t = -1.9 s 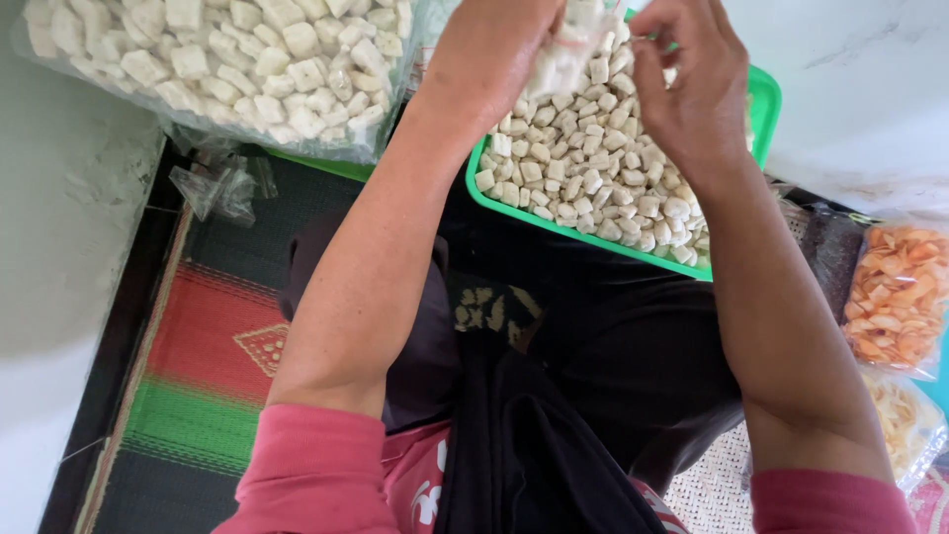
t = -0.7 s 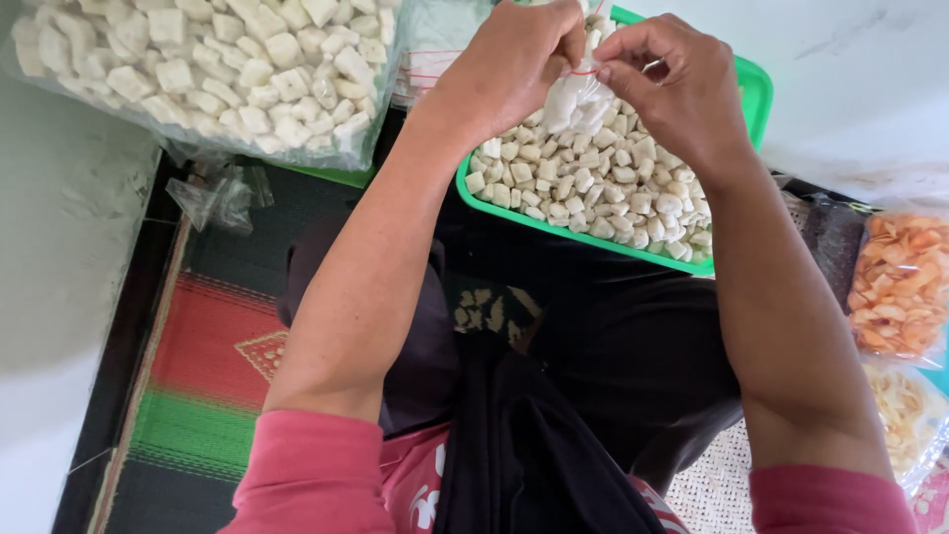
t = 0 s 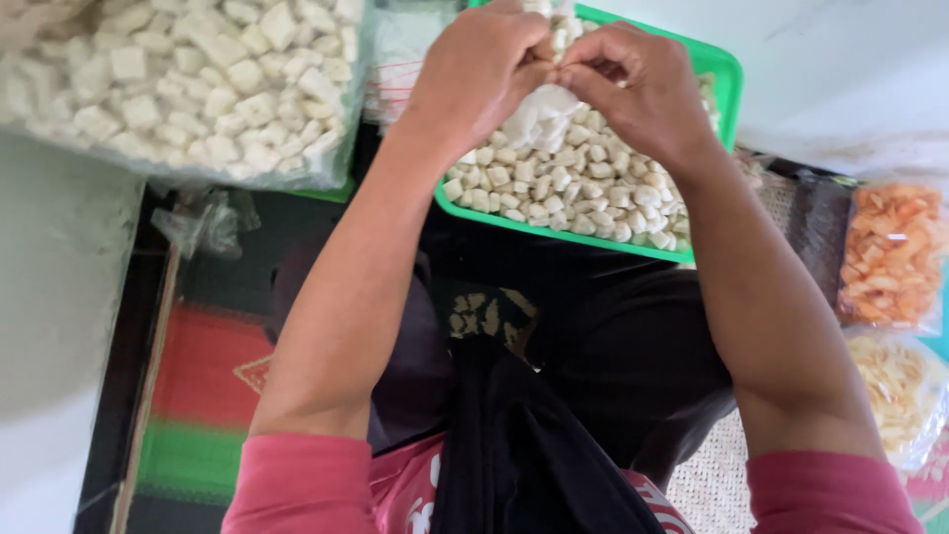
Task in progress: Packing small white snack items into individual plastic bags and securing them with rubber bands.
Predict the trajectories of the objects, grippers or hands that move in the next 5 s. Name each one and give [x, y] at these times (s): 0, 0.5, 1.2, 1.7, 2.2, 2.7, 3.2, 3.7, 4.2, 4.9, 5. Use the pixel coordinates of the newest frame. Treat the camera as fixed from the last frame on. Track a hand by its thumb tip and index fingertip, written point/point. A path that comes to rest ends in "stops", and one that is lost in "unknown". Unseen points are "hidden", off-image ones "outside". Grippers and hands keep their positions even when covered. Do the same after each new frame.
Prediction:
small clear zip bag with red seal: [543, 113] [599, 125] [838, 211] [772, 217] [750, 206] [745, 194] hidden hidden hidden hidden hidden
left hand: [557, 76]/[530, 72] [595, 90]/[579, 89] [536, 82]/[541, 54] [520, 111]/[537, 72] [510, 119]/[511, 80] [518, 120]/[526, 96] outside outside outside outside outside
right hand: [561, 71]/[565, 72] [635, 87]/[633, 102] [871, 202]/[869, 198] [793, 212]/[795, 214] [774, 203]/[766, 208] [780, 203]/[769, 184] [789, 44]/[771, 21] [416, 45]/[420, 43] [417, 57]/[418, 55] [431, 76]/[437, 79] [431, 71]/[438, 76]

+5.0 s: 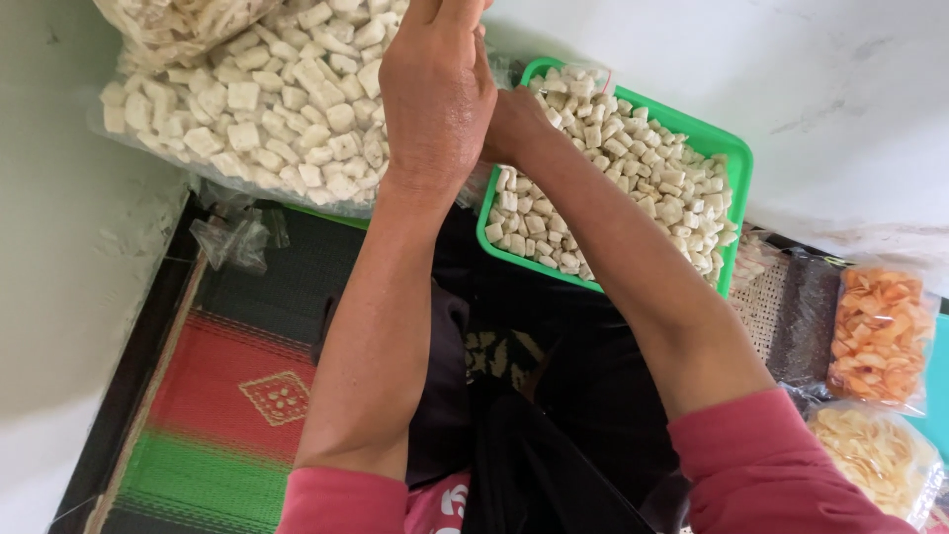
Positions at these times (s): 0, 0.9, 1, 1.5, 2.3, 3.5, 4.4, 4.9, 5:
small clear zip bag with red seal: hidden [517, 58] [547, 84] [596, 162] [625, 161] [623, 139] [605, 166] [569, 99] [574, 99]
left hand: [461, 29]/outside [492, 47]/[493, 25] [517, 78]/outside [599, 158]/[590, 167] [642, 185]/[611, 161] [604, 99]/[609, 110] [568, 144]/[577, 148] [506, 97]/[538, 101] [493, 93]/[528, 96]
right hand: [486, 126]/[493, 132] [540, 45]/[535, 55] [562, 61]/[552, 70] [645, 132]/[634, 116] [653, 146]/[647, 141] [617, 156]/[629, 146] [649, 153]/[620, 153] [582, 144]/[563, 145] [562, 153]/[525, 141]

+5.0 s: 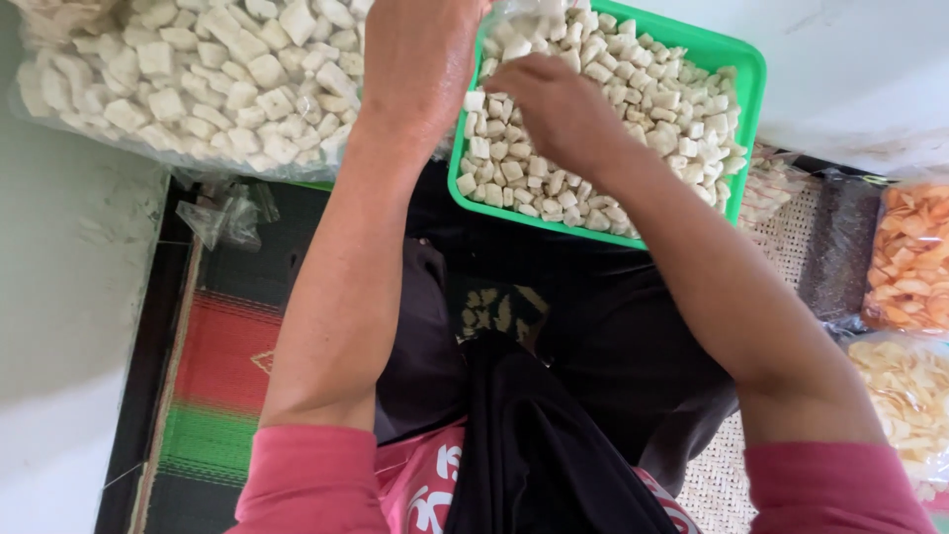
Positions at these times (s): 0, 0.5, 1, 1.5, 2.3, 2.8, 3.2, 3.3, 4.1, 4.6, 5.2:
small clear zip bag with red seal: [519, 25] [509, 24] [510, 29] [546, 80] [540, 88] [501, 34] [493, 29] [493, 29] [530, 60] [543, 88] [533, 99]
small white snack piece: hidden hidden [526, 132] [570, 54] hidden hidden hidden hidden hidden hidden hidden
small white snack piece: hidden hidden hidden hidden hidden hidden hidden hidden outside [555, 57] hidden
left hand: [429, 30]/[463, 28] [458, 2]/[467, 12] [444, 25]/[469, 24] [491, 73]/[512, 66] [500, 71]/[521, 67] [411, 43]/[456, 28] [407, 33]/[453, 18] [405, 40]/[452, 20] [449, 71]/[488, 61] [498, 67]/[521, 67] [507, 68]/[526, 70]
right hand: [525, 92]/[484, 84] [521, 131]/[476, 123] [522, 140]/[520, 133] [584, 56]/[581, 48] [599, 87]/[539, 77] [571, 38]/[537, 40] [536, 76]/[506, 62] [521, 82]/[507, 64] [608, 5]/outside [567, 59]/[565, 49] [595, 103]/[520, 80]

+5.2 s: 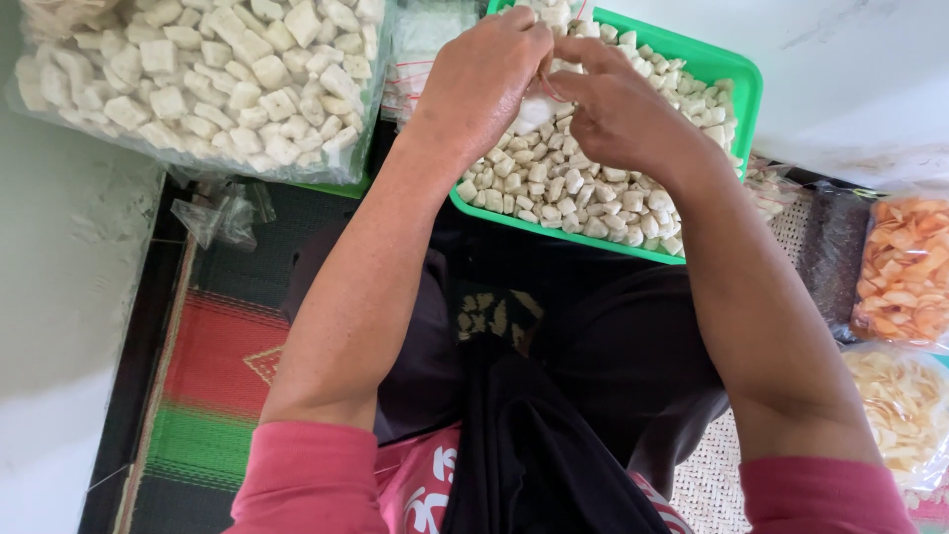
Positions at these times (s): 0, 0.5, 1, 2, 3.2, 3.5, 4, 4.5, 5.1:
small clear zip bag with red seal: [535, 107] [530, 97] [535, 96] [504, 41] [516, 57] [523, 66] [538, 84] [534, 103] [538, 93]
small white snack piece: hidden hidden hidden [532, 86] [539, 76] [570, 21] hidden hidden hidden
left hand: [510, 76]/[529, 78] [480, 73]/[513, 75] [493, 72]/[513, 77] [428, 42]/[459, 46] [470, 54]/[482, 50] [475, 63]/[499, 51] [510, 80]/[530, 58] [506, 82]/[526, 56] [498, 72]/[526, 61]
right hand: [596, 113]/[523, 88] [553, 97]/[555, 98] [546, 111]/[553, 89] [544, 89]/[529, 67] [549, 87]/[535, 63] [585, 26]/[586, 1] [547, 73]/[544, 63] [566, 95]/[529, 79] [542, 100]/[544, 77]

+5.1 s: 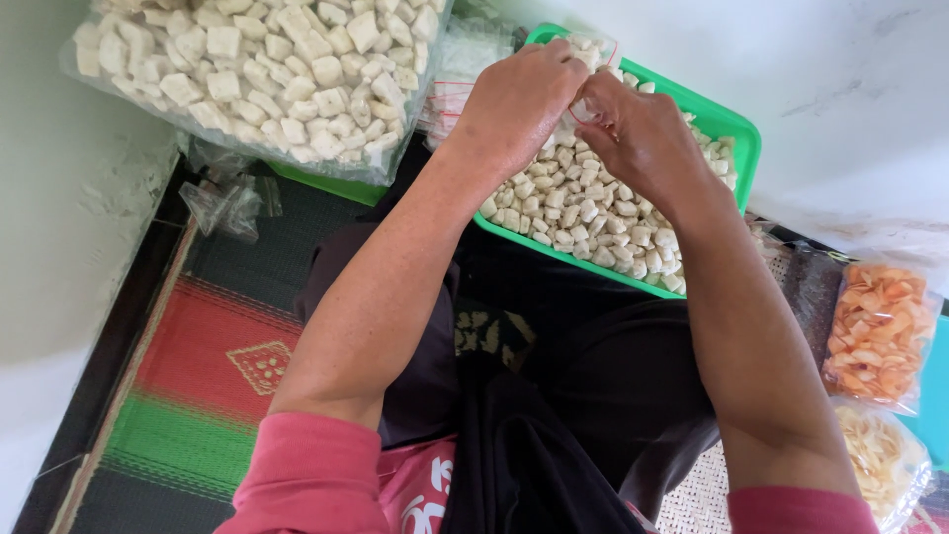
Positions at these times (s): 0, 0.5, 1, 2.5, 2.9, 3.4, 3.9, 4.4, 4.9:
small clear zip bag with red seal: [571, 125] [563, 132] [562, 102] [549, 80] [550, 80] [556, 111] [554, 126] [562, 124] [562, 95]
small white snack piece: hidden hidden hidden hidden [550, 135] [600, 79] hidden hidden hidden
left hand: [534, 101]/[563, 95] [546, 105]/[562, 96] [548, 80]/[543, 81] [506, 71]/[528, 64] [509, 66]/[526, 63] [526, 91]/[532, 103] [530, 95]/[541, 111] [550, 92]/[552, 105] [543, 79]/[542, 80]
right hand: [576, 131]/[582, 110] [583, 115]/[577, 118] [631, 89]/[605, 54] [523, 159]/[525, 133] [547, 140]/[542, 131] [611, 77]/[610, 64] [581, 98]/[578, 99] [577, 133]/[580, 107] [596, 88]/[598, 62]

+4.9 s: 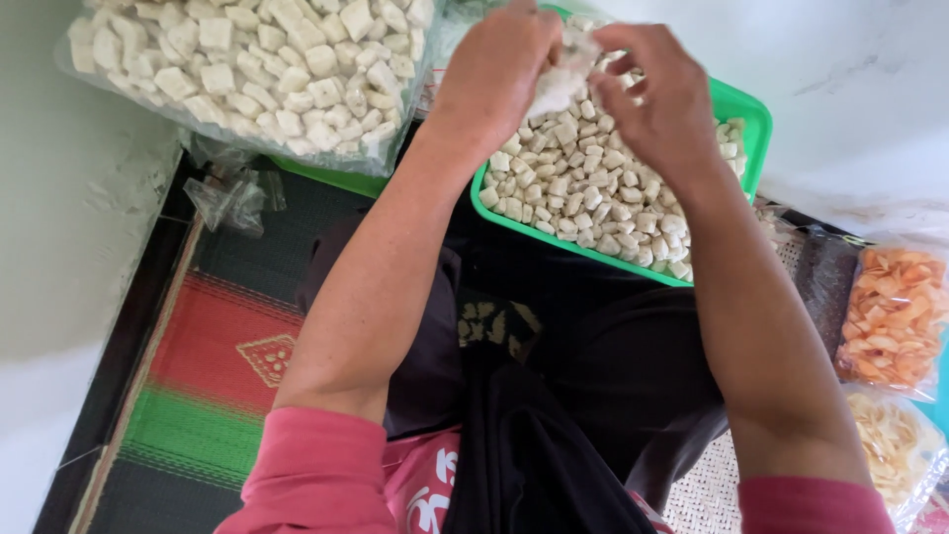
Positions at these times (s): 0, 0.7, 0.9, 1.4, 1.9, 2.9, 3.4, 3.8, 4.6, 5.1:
small clear zip bag with red seal: [560, 80] [553, 75] [555, 77] [556, 107] [557, 124] [556, 77] [559, 95] [569, 122] [560, 67] [556, 63]
small white snack piece: hidden hidden hidden hidden hidden hidden [618, 64] [587, 88] hidden hidden
left hand: [540, 65]/[540, 65] [504, 65]/[527, 67] [510, 63]/[529, 70] [529, 83]/[535, 96] [540, 99]/[546, 101] [501, 77]/[528, 71] [516, 72]/[537, 81] [534, 96]/[556, 105] [525, 53]/[533, 60] [513, 53]/[523, 59]
right hand: [595, 72]/[596, 44] [567, 133]/[565, 133] [564, 140]/[568, 144] [607, 64]/[613, 58] [582, 91]/[572, 102] [533, 159]/[544, 156] [631, 55]/[631, 55] [594, 90]/[594, 84] [617, 79]/[613, 82] [516, 142]/[525, 130]

